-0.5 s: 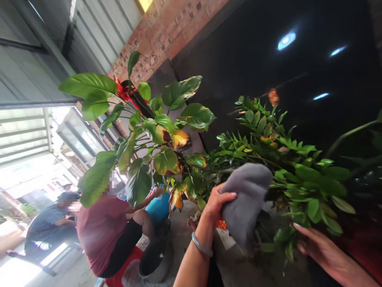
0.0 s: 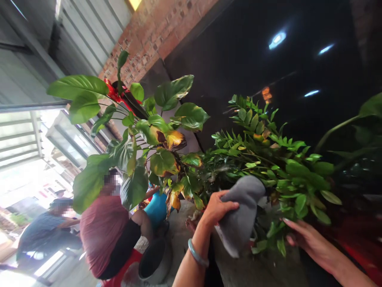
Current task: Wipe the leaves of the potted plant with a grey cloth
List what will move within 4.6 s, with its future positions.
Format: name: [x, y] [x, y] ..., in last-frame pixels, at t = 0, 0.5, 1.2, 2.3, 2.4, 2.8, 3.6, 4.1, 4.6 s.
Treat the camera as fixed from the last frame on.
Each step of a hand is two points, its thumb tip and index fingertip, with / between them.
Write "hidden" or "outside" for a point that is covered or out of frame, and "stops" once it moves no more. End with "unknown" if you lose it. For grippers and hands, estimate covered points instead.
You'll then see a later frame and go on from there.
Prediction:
grey cloth: [241, 212] [262, 223] [239, 184] [220, 194] [223, 205] [204, 197] [207, 217] [191, 202] [194, 206]
left hand: [239, 207]/[240, 198] [252, 218]/[255, 204] [234, 188]/[231, 176] [212, 198]/[211, 188] [220, 207]/[219, 196] [197, 197]/[197, 192] [203, 212]/[202, 210] [188, 202]/[186, 198] [192, 203]/[189, 199]

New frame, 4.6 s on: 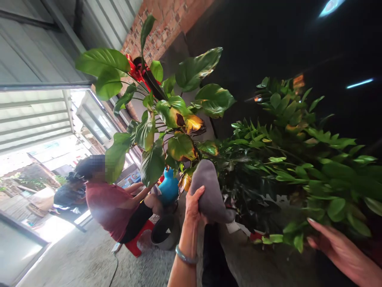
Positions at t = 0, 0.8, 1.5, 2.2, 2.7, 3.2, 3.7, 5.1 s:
grey cloth: [209, 191] [236, 224] [249, 219] [255, 191] [268, 222] [297, 240] [280, 233] [246, 195]
left hand: [207, 188]/[204, 184] [229, 209]/[228, 204] [241, 218]/[241, 207] [247, 191]/[248, 181] [260, 210]/[263, 203] [288, 227]/[285, 217] [277, 221]/[272, 213] [241, 193]/[239, 188]
right hand: [304, 223]/[312, 230] [307, 225]/[317, 230] [310, 224]/[320, 235] [308, 221]/[313, 229] [310, 222]/[315, 231] unknown

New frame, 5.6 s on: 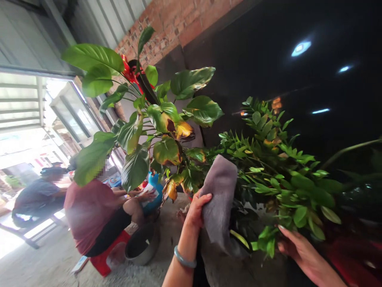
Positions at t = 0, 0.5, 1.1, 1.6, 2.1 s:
grey cloth: [219, 201] [220, 197] [216, 195] [194, 186] [192, 197]
left hand: [215, 199]/[215, 192] [213, 195]/[213, 190] [211, 193]/[210, 187] [191, 184]/[190, 182] [186, 189]/[186, 186]

